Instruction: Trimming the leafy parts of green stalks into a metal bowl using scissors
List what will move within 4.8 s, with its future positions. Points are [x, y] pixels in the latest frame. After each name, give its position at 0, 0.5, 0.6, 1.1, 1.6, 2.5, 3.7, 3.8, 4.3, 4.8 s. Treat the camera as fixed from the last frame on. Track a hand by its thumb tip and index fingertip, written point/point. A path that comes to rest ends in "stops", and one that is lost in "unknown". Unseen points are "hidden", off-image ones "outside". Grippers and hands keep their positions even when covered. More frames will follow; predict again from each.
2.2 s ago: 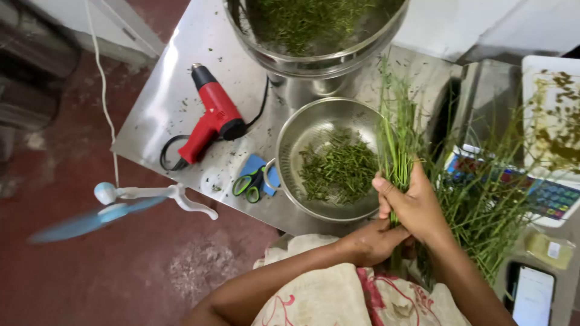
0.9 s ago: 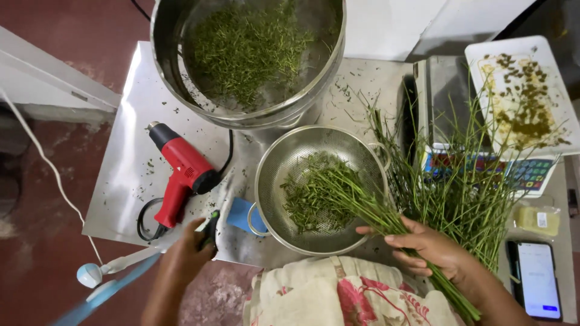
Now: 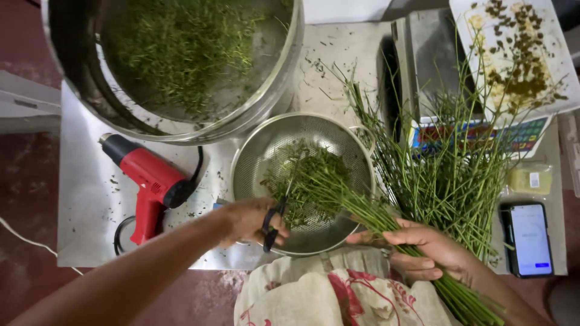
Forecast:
black and green scissors: [279, 208] [285, 199] [286, 198] [278, 207] [283, 199] [289, 209] [277, 225] [282, 215] [292, 203] [294, 203]
bunch of green stalks: [399, 238] [397, 235] [398, 234] [406, 238] [394, 239] [390, 242] [383, 233] [381, 244] [387, 240] [388, 244]
left hand: [284, 225]/[289, 215] [290, 219]/[290, 217] [288, 221]/[289, 218] [284, 225]/[284, 229] [301, 226]/[303, 206] [296, 227]/[292, 232] [288, 254]/[293, 240] [287, 240]/[297, 219] [298, 220]/[297, 224] [299, 212]/[300, 223]
right hand: [384, 236]/[352, 237] [379, 236]/[353, 243] [381, 235]/[353, 243] [395, 232]/[362, 237] [383, 237]/[350, 220] [383, 252]/[361, 239] [376, 238]/[351, 249] [368, 248]/[339, 229] [367, 238]/[345, 249] [368, 242]/[349, 260]

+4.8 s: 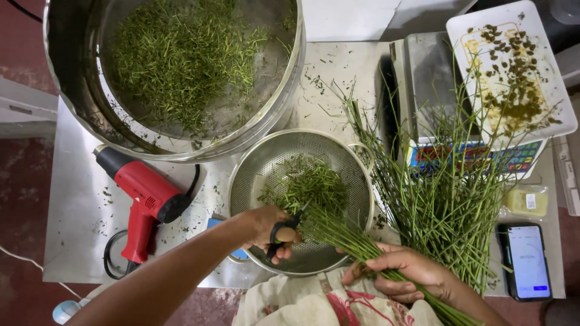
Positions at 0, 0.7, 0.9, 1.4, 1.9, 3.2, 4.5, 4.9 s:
black and green scissors: [293, 224] [293, 218] [289, 218] [271, 262] [295, 238] [298, 232] [301, 234] [303, 231]
bunch of green stalks: [388, 268] [390, 273] [390, 272] [391, 250] [390, 271] [400, 269] [392, 261] [394, 253]
left hand: [297, 232]/[298, 243] [293, 224]/[298, 236] [292, 231]/[291, 236] [282, 293]/[289, 278] [300, 263]/[298, 263] [303, 248]/[303, 252] [305, 250]/[311, 250] [306, 252]/[307, 255]
right hand: [368, 265]/[348, 283] [367, 274]/[357, 278] [367, 271]/[356, 281] [380, 245]/[356, 262] [360, 258]/[342, 257] [370, 260]/[340, 249] [356, 254]/[350, 267] [358, 247]/[360, 267]

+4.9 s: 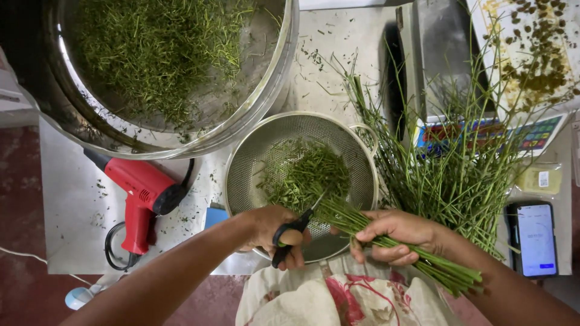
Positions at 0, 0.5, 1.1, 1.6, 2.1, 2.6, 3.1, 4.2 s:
black and green scissors: [302, 222] [328, 210] [322, 247] [324, 238] [336, 218] [339, 211] [340, 210] [332, 228]
bunch of green stalks: [397, 245] [416, 245] [435, 248] [422, 257] [415, 247] [419, 241] [418, 245] [416, 271]
metal colander bowl: [301, 187] [322, 176] [344, 176] stops
left hand: [305, 245]/[307, 246] [338, 223]/[328, 235] [326, 283]/[340, 272] [331, 261]/[331, 257] [341, 241]/[335, 249] [341, 233]/[338, 238] [344, 232]/[340, 237] [341, 249]/[333, 260]
right hand: [360, 239]/[361, 259] [376, 230]/[369, 247] [403, 225]/[401, 233] [377, 227]/[368, 227] [381, 193]/[381, 243] [374, 199]/[393, 243] [370, 202]/[390, 244] [364, 233]/[357, 249]

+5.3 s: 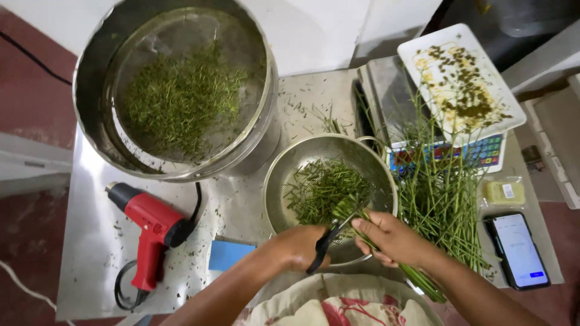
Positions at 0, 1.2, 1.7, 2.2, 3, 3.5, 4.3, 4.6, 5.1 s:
black and green scissors: [330, 235] [327, 229] [330, 234] [325, 232] [314, 215] [341, 210] [327, 200] [302, 251] [325, 237]
bunch of green stalks: [390, 251] [395, 238] [401, 244] [392, 243] [392, 245] [375, 261] [380, 248] [388, 236] [380, 245]
left hand: [324, 263]/[321, 251] [333, 245]/[331, 253] [328, 251]/[337, 261] [327, 252]/[328, 260] [340, 227]/[330, 219] [363, 233]/[348, 217] [353, 216]/[340, 202] [323, 280]/[313, 239] [331, 257]/[324, 251]
right hand: [354, 223]/[358, 238] [344, 216]/[349, 236] [346, 224]/[365, 243] [340, 223]/[348, 239] [355, 235]/[361, 208] [342, 265]/[340, 215] [358, 240]/[353, 238] [371, 227]/[373, 208] [357, 236]/[360, 217]

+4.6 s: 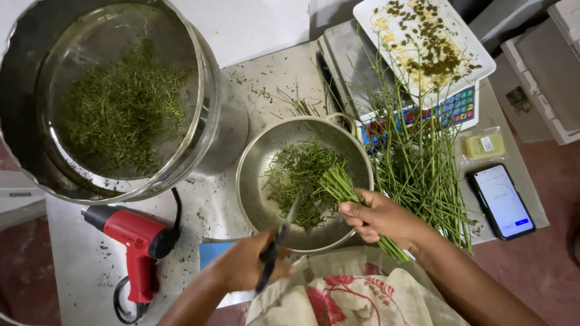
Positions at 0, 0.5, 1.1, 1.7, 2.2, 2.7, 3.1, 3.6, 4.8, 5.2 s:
black and green scissors: [276, 244] [299, 225] [310, 202] [308, 203] [309, 205] [311, 206] [310, 206] [309, 207] [302, 230] [306, 214]
bunch of green stalks: [364, 213] [358, 223] [364, 207] [356, 202] [367, 206] [366, 209] [365, 205] [366, 207] [344, 223] [344, 212]
left hand: [297, 270]/[289, 229] [306, 245]/[302, 239] [311, 226]/[318, 222] [309, 224]/[315, 225] [310, 222]/[317, 223] [318, 220]/[323, 222] [316, 219]/[321, 225] [316, 220]/[320, 227] [294, 255]/[293, 250] [308, 242]/[301, 230]
right hand: [344, 207]/[348, 185] [331, 218]/[337, 197] [330, 190]/[337, 206] [329, 190]/[331, 207] [325, 189]/[336, 206] [326, 190]/[329, 208] [325, 190]/[336, 202] [327, 193]/[332, 205] [325, 213]/[326, 234] [324, 204]/[320, 213]

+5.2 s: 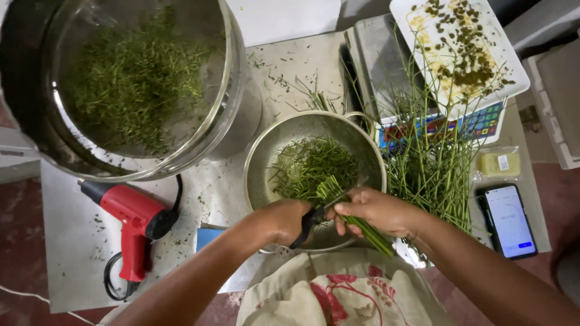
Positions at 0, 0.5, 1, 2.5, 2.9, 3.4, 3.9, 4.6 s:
black and green scissors: [314, 214] [317, 199] [315, 199] [313, 195] [312, 196] [315, 196] [312, 181] [347, 185]
bunch of green stalks: [355, 217] [357, 200] [361, 195] [345, 191] [345, 189] [354, 251] [367, 228] [351, 244]
left hand: [314, 243]/[307, 229] [320, 221]/[317, 218] [322, 222]/[319, 219] [322, 209]/[322, 210] [321, 208]/[322, 216] [338, 217]/[323, 206] [338, 207]/[326, 187] [356, 219]/[348, 188]
right hand: [335, 207]/[329, 215] [333, 189]/[335, 200] [330, 186]/[334, 197] [324, 187]/[333, 194] [326, 185]/[332, 190] [343, 247]/[322, 218] [361, 217]/[346, 194] [339, 232]/[350, 183]

